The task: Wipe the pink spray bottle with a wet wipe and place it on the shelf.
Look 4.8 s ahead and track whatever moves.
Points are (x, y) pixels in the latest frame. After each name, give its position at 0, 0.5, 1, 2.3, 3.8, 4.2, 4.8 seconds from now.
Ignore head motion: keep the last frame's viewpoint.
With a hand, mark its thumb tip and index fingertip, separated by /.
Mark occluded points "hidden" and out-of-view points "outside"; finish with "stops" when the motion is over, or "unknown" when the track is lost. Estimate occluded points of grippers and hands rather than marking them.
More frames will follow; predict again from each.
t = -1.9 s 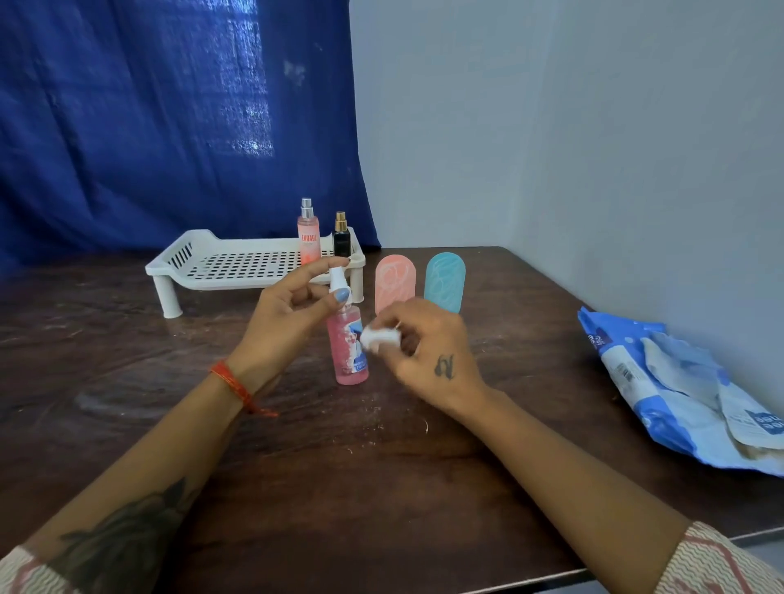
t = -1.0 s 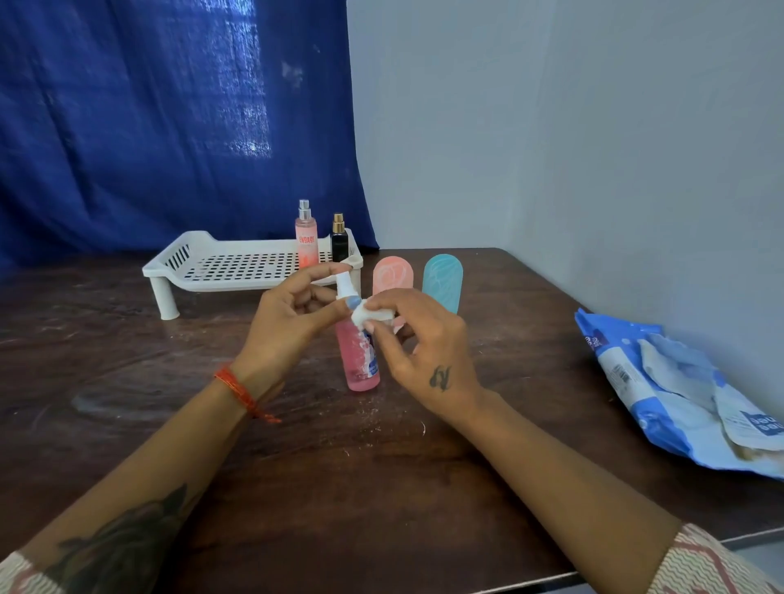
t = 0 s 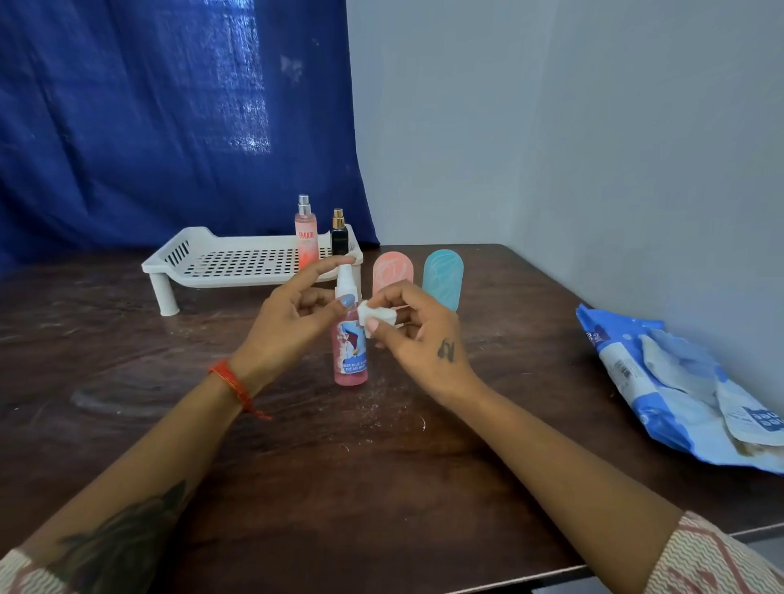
pink spray bottle with white nozzle: (349, 332) (345, 327) (337, 301) (352, 329) (345, 332) (311, 270) (262, 231)
crumpled white wet wipe: (376, 315) (378, 365) (378, 341) (383, 290) (400, 352) stops
left hand: (352, 297)/(356, 252) (361, 336)/(349, 253) (340, 312)/(318, 231) (358, 342)/(357, 248) (302, 268)/(302, 246) (261, 251)/(249, 241) (248, 256)/(234, 246)
right hand: (365, 316)/(368, 305) (366, 365)/(365, 355) (377, 343)/(371, 328) (381, 291)/(379, 276) (334, 295)/(331, 275) (315, 240)/(308, 223) (263, 207)/(255, 195)

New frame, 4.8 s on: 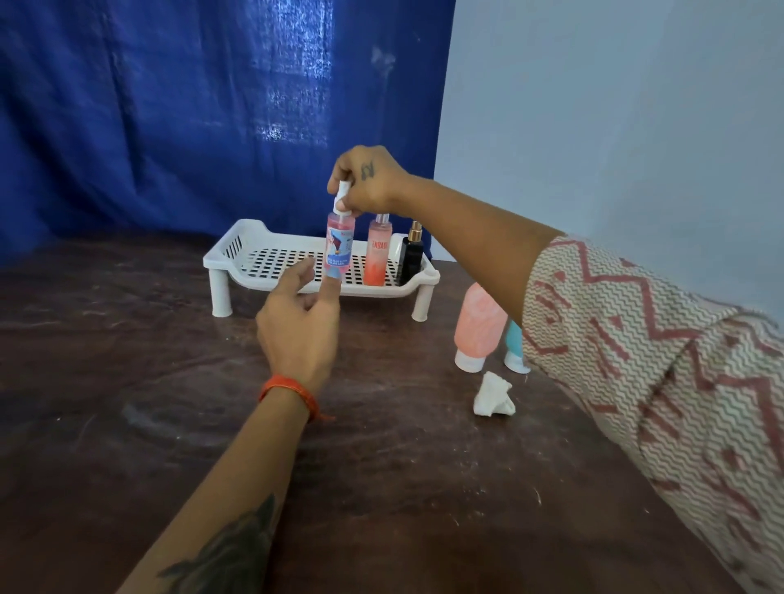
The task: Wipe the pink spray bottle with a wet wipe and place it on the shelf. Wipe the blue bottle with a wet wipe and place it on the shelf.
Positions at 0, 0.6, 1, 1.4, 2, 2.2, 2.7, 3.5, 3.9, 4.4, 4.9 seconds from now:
crumpled white wet wipe: (494, 397) (494, 397) (494, 397) (494, 397) (494, 397) (494, 397) (494, 397) (497, 338) (486, 335) (490, 341) (498, 336)
blue squeeze bottle with white cap: (516, 344) (516, 344) (516, 344) (516, 344) (550, 327) (567, 313) (461, 334) (450, 359) (448, 362) (454, 364) (456, 363)
left hand: (333, 265)/(312, 251) (336, 266)/(316, 251) (352, 260)/(331, 239) (413, 289)/(392, 251) (443, 322)/(429, 268) (452, 325)/(438, 266) (490, 393)/(466, 276) (482, 405)/(460, 289) (464, 407)/(464, 300) (473, 413)/(470, 299) (471, 414)/(476, 300)
right hand: (340, 208)/(332, 194) (340, 215)/(329, 199) (357, 183)/(359, 153) (493, 217)/(490, 195) (558, 321)/(549, 289) (575, 300)/(562, 266) (465, 322)/(449, 283) (492, 334)/(485, 314) (478, 330)/(477, 312) (481, 334)/(483, 321) (487, 329)/(490, 322)

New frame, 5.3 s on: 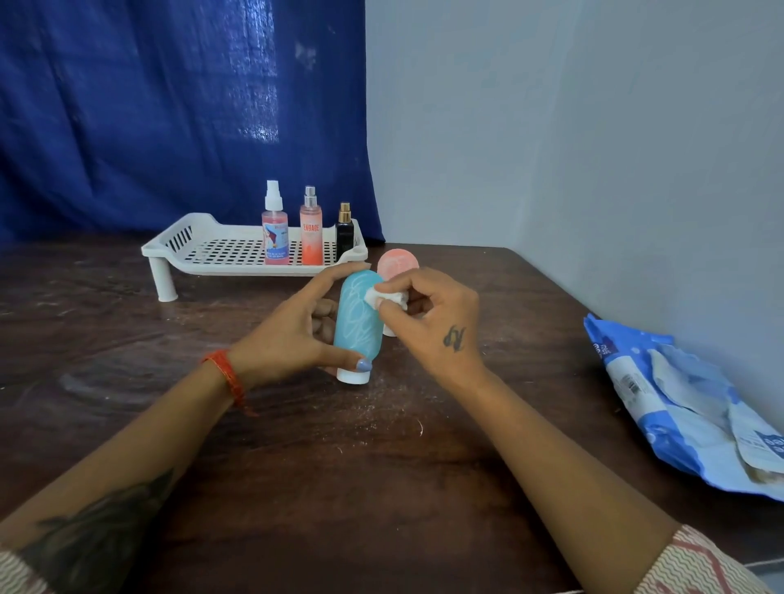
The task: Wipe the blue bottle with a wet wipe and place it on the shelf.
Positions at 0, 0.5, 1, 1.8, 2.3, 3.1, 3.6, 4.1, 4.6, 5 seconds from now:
crumpled white wet wipe: (385, 298) (382, 294) (387, 289) (356, 292) (374, 271) (380, 277) (369, 287) (372, 289) (376, 291) (369, 308)
left hand: (367, 365)/(371, 268) (368, 367)/(373, 270) (371, 367)/(373, 264) (372, 365)/(361, 247) (373, 361)/(361, 243) (377, 368)/(369, 254) (370, 366)/(370, 260) (374, 368)/(375, 269) stops
right hand: (379, 290)/(382, 279) (381, 289)/(381, 276) (382, 284)/(386, 277) (366, 296)/(360, 279) (376, 276)/(378, 262) (384, 280)/(382, 258) (377, 292)/(373, 270) (382, 291)/(375, 276) (390, 292)/(378, 277) (387, 305)/(369, 300)

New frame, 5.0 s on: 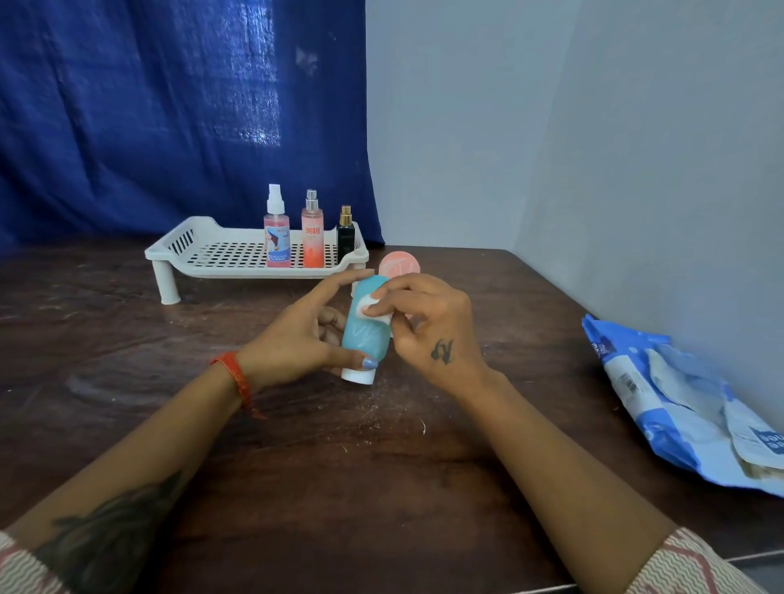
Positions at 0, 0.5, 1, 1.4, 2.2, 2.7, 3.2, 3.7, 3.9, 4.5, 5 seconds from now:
crumpled white wet wipe: (372, 309) (382, 309) (392, 313) (388, 319) (385, 321) (383, 332) (385, 335) (384, 335) (387, 321) (378, 338) (379, 345)
right hand: (390, 306)/(372, 301) (384, 308)/(375, 293) (384, 310)/(383, 300) (377, 314)/(379, 309) (374, 315)/(377, 310) (370, 324)/(377, 323) (371, 329)/(377, 328) (370, 329)/(377, 327) (374, 319)/(380, 311) (365, 335)/(371, 329) (366, 341)/(372, 337)

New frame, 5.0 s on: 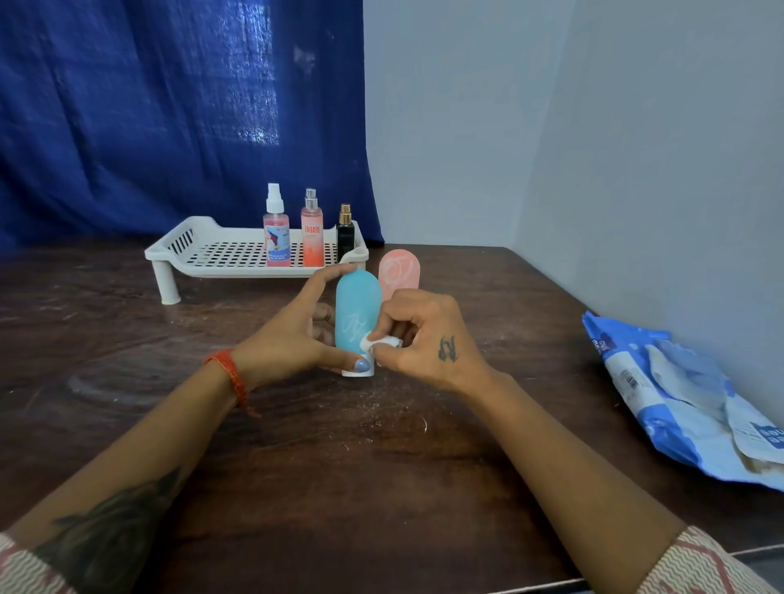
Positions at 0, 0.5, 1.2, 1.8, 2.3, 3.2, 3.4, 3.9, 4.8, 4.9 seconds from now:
crumpled white wet wipe: (380, 343) (381, 343) (377, 344) (374, 344) (373, 326) (367, 331) (360, 299) (359, 347) (355, 345) (347, 332)
right hand: (367, 339)/(373, 335) (370, 338)/(374, 337) (361, 342)/(367, 334) (359, 341)/(364, 333) (363, 323)/(366, 311) (356, 324)/(359, 311) (366, 303)/(362, 280) (362, 347)/(345, 337) (364, 346)/(350, 332) (358, 335)/(347, 318)

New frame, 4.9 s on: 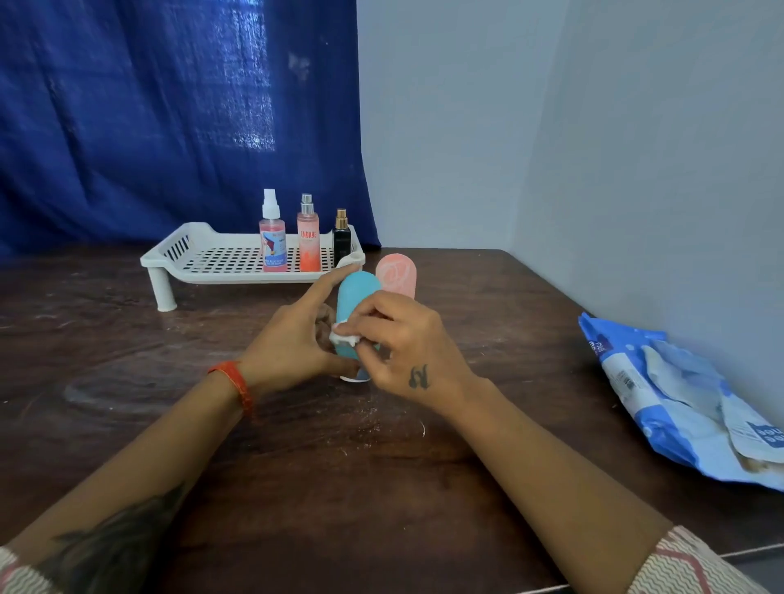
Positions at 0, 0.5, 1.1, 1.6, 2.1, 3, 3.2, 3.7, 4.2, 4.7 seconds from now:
crumpled white wet wipe: (344, 337) (388, 276) (382, 337) (383, 341) (386, 356) (385, 326) (373, 331) (382, 295) (368, 290) (375, 287)
blue squeeze bottle with white cap: (353, 314) (368, 328) (360, 325) (360, 325) (358, 323) (350, 321) (347, 323) (357, 329) (364, 333) (363, 334)
left hand: (368, 367)/(364, 260) (377, 371)/(373, 258) (372, 371)/(362, 264) (371, 371)/(363, 263) (367, 367)/(358, 264) (361, 359)/(346, 263) (356, 362)/(347, 263) (370, 373)/(364, 267) (370, 378)/(375, 273) (366, 379)/(377, 278)
right hand: (355, 339)/(344, 323) (390, 275)/(395, 265) (372, 333)/(381, 332) (374, 340)/(379, 338) (380, 347)/(389, 347) (377, 332)/(381, 324) (360, 335)/(369, 327) (376, 292)/(377, 277) (383, 290)/(376, 268) (378, 285)/(374, 265)

